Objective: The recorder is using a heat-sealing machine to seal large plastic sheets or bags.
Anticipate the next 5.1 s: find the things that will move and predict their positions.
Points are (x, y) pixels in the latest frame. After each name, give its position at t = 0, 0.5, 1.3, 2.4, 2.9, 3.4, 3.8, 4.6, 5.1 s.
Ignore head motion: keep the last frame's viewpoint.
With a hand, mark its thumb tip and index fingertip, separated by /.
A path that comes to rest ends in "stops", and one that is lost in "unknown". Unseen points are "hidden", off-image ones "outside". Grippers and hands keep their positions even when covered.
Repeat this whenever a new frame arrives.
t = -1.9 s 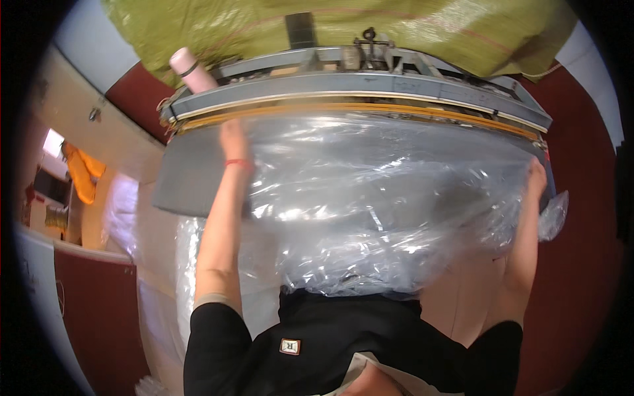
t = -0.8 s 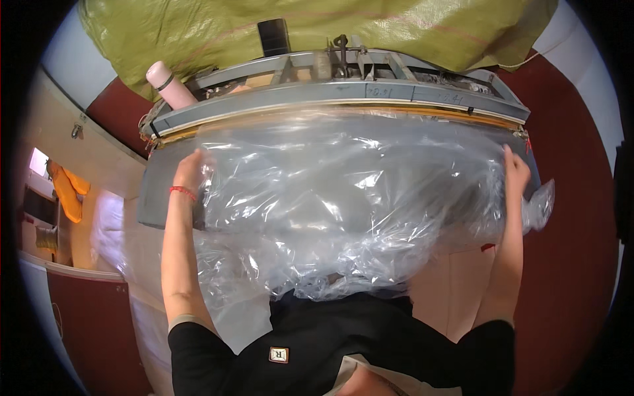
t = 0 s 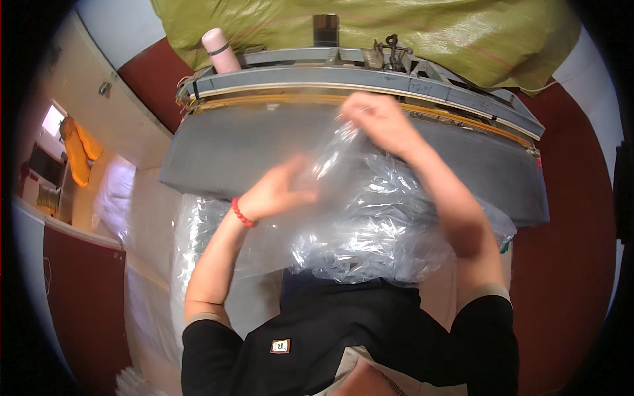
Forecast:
large clear plastic sheet: (362, 213) (296, 188) (271, 209) (239, 231) (241, 229) (223, 242) (214, 256) (207, 193) (289, 208)
left hand: (317, 194)/(310, 188) (118, 156)/(101, 156) (146, 170)/(142, 167) (180, 257)/(181, 255) (187, 227)/(186, 222) (136, 283)/(138, 285) (154, 225)/(147, 227) (51, 262)/(38, 250) (199, 317)/(197, 309)
right hand: (350, 113)/(344, 119) (534, 164)/(532, 166) (548, 174)/(552, 181) (367, 121)/(371, 117) (310, 157)/(313, 152) (336, 148)/(338, 145) (187, 246)/(179, 229) (421, 7)/outside (403, 143)/(384, 130)

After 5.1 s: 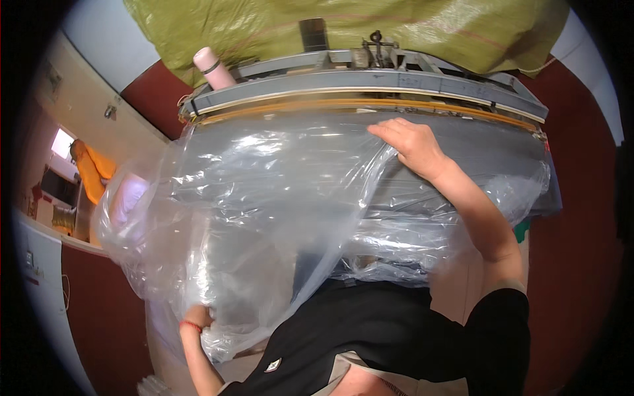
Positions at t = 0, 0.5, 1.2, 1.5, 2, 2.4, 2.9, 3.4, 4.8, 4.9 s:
large clear plastic sheet: (292, 213) (392, 207) (418, 204) (437, 205) (424, 197) (352, 186) (341, 193) (362, 199) (374, 179) (363, 175)
left hand: (215, 320)/(213, 312) (414, 146)/(412, 139) (386, 144)/(382, 143) (363, 157)/(355, 157) (284, 174)/(284, 174) (157, 129)/(152, 128) (229, 155)/(221, 142) (290, 130)/(288, 122) (232, 116)/(233, 116) (227, 122)/(226, 121)
right hand: (397, 140)/(376, 130) (463, 149)/(455, 141) (478, 133)/(474, 139) (532, 168)/(534, 172) (542, 166)/(547, 168) (550, 170)/(553, 174) (550, 169)/(553, 174) (583, 184)/(580, 181) (530, 112)/(531, 114) (502, 92)/(509, 90)

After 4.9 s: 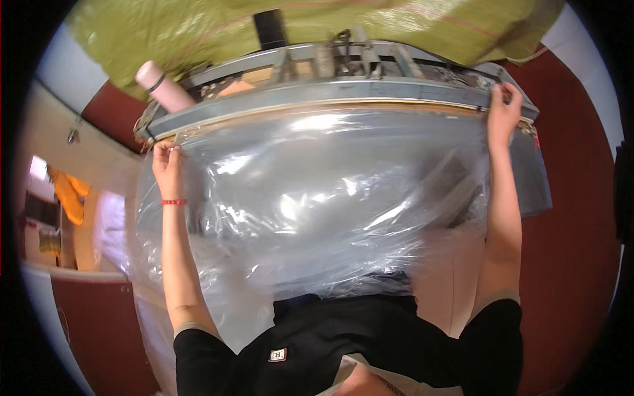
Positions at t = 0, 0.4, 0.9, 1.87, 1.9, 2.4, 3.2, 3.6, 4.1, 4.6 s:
large clear plastic sheet: (332, 203) (285, 219) (341, 220) (334, 230) (337, 225) (359, 201) (356, 214) (355, 225) (309, 234) (327, 255)
left hand: (176, 148)/(174, 148) (166, 193)/(159, 189) (236, 216)/(219, 193) (206, 178)/(202, 178) (205, 172)/(202, 173) (191, 129)/(193, 135) (164, 179)/(163, 177) (338, 285)/(341, 273) (135, 233)/(129, 226) (301, 150)/(295, 143)
right hand: (493, 90)/(500, 87) (394, 159)/(400, 158) (522, 164)/(526, 170) (532, 156)/(531, 158) (534, 153)/(533, 155) (504, 116)/(507, 121) (557, 184)/(568, 195) (544, 200)/(542, 196) (398, 133)/(402, 134) (352, 134)/(362, 140)

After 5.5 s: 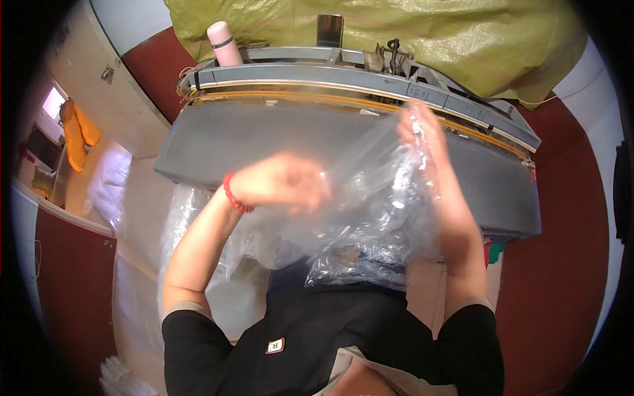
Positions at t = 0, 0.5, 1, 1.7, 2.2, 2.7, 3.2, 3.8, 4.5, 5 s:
large clear plastic sheet: (357, 208) (328, 249) (335, 197) (391, 227) (395, 220) (381, 237) (299, 225) (336, 226) (343, 220) (382, 188)
left hand: (317, 205)/(322, 202) (163, 227)/(163, 227) (189, 134)/(178, 125) (407, 177)/(408, 176) (478, 269)/(484, 260) (215, 194)/(225, 177) (75, 141)/(68, 131) (239, 161)/(237, 148) (249, 146)/(245, 143) (220, 111)/(222, 115)
right hand: (418, 108)/(411, 110) (557, 250)/(556, 251) (534, 197)/(536, 201) (528, 192)/(530, 199) (526, 190)/(527, 197) (528, 191)/(529, 198) (528, 189)/(529, 195) (531, 192)/(533, 198) (566, 209)/(564, 209) (537, 165)/(537, 165)

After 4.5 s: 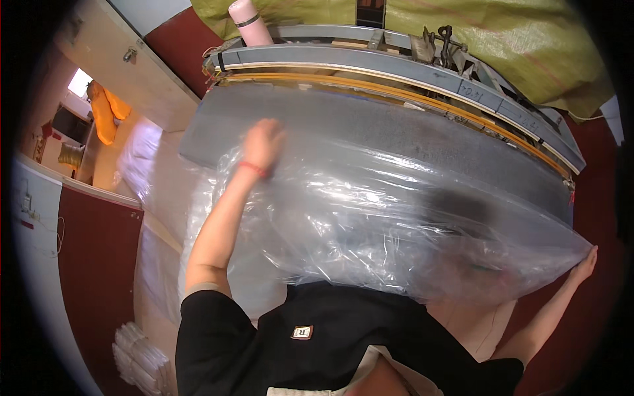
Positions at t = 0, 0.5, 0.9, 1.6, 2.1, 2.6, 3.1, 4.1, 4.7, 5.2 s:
large clear plastic sheet: (376, 223) (422, 195) (422, 182) (409, 188) (354, 204) (379, 228) (382, 199) (432, 224) (385, 240) (357, 222)
left hand: (282, 133)/(277, 129) (251, 92)/(253, 97) (252, 76)/(251, 83) (254, 91)/(256, 92) (238, 142)/(238, 139) (247, 216)/(249, 213) (181, 96)/(165, 86) (495, 286)/(511, 260) (171, 198)/(168, 165) (289, 172)/(293, 132)
right hand: (596, 247)/(594, 245) (579, 191)/(579, 191) (561, 169)/(560, 174) (579, 193)/(577, 194) (389, 115)/(390, 93) (544, 190)/(544, 193) (575, 239)/(575, 244) (569, 228)/(568, 231) stops

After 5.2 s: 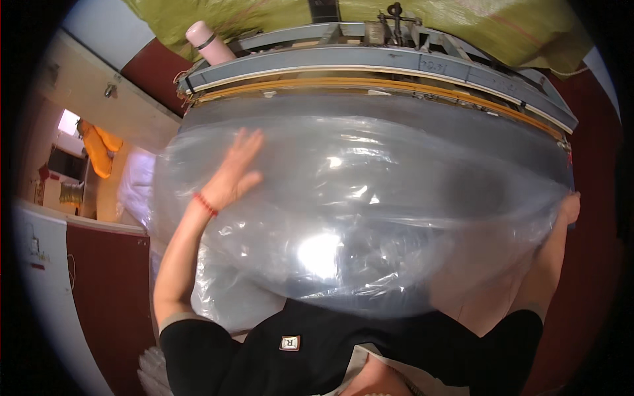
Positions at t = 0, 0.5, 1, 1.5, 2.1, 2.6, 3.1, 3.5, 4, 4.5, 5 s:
large clear plastic sheet: (352, 218) (355, 208) (359, 205) (363, 203) (383, 187) (393, 176) (386, 185) (336, 200) (352, 220) (324, 201) (393, 196)
left hand: (261, 180)/(260, 142) (261, 148)/(258, 138) (267, 152)/(264, 133) (287, 117)/(283, 109) (229, 102)/(232, 105) (225, 93)/(226, 98) (227, 105)/(229, 103) (219, 153)/(220, 150) (254, 237)/(257, 236) (136, 142)/(136, 138) (200, 118)/(188, 118)
right hand: (572, 192)/(574, 196) (572, 189)/(574, 195) (572, 189)/(574, 195) (586, 202)/(582, 202) (557, 141)/(557, 144) (555, 135)/(556, 139) (564, 145)/(562, 145) (466, 89)/(468, 71) (498, 132)/(500, 132) (587, 207)/(585, 209) (575, 200)/(577, 204)

